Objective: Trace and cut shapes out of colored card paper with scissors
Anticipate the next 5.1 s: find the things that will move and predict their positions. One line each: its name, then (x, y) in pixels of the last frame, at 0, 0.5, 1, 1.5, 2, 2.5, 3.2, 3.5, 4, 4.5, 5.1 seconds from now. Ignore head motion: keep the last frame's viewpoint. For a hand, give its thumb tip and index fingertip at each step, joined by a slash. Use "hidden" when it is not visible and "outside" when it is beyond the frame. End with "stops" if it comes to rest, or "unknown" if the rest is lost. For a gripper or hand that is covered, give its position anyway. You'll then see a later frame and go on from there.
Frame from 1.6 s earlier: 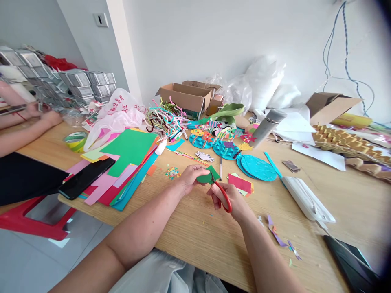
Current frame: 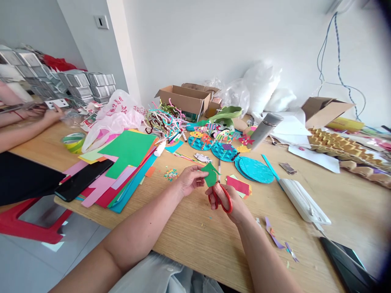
small green card piece: (210, 174) (211, 179) (211, 181) (212, 181) stops
left hand: (210, 173)/(206, 172) (211, 177)/(209, 175) (211, 176)/(209, 177) (212, 177)/(210, 179) (213, 177)/(210, 179) (213, 176)/(211, 178) (213, 176)/(211, 179) (213, 177)/(211, 179) (211, 175)/(207, 176) stops
right hand: (213, 183)/(207, 195) (206, 192)/(211, 201) (207, 193)/(211, 201) (206, 195)/(208, 198) (203, 196)/(208, 199) (202, 197)/(211, 202) (203, 197)/(208, 198) (203, 197)/(209, 200) (202, 197)/(210, 203) (202, 201)/(206, 199) (201, 201)/(207, 201)

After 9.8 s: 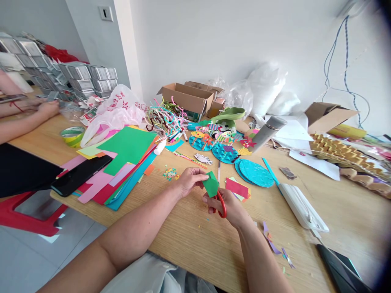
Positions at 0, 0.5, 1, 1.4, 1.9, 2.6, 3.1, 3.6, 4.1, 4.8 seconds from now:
right hand: (202, 201)/(204, 200) (202, 200)/(207, 201) (203, 199)/(206, 202) (202, 198)/(206, 203) (203, 199)/(207, 204) (204, 201)/(210, 205) (204, 201)/(212, 207) (204, 202)/(212, 206) (204, 200)/(213, 207) (201, 198)/(208, 203)

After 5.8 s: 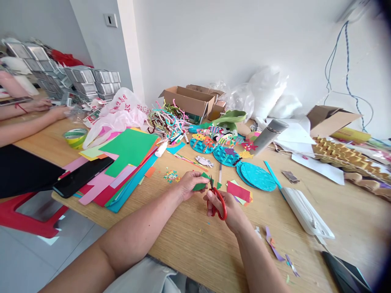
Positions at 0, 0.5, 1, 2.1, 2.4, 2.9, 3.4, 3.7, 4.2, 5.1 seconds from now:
small green card piece: (202, 184) (202, 184) (202, 185) (204, 180) (204, 178) (205, 174) stops
left hand: (210, 181)/(206, 183) (211, 181)/(208, 183) (211, 182)/(209, 184) (210, 182)/(207, 183) (205, 173)/(208, 177) (208, 178)/(207, 178) stops

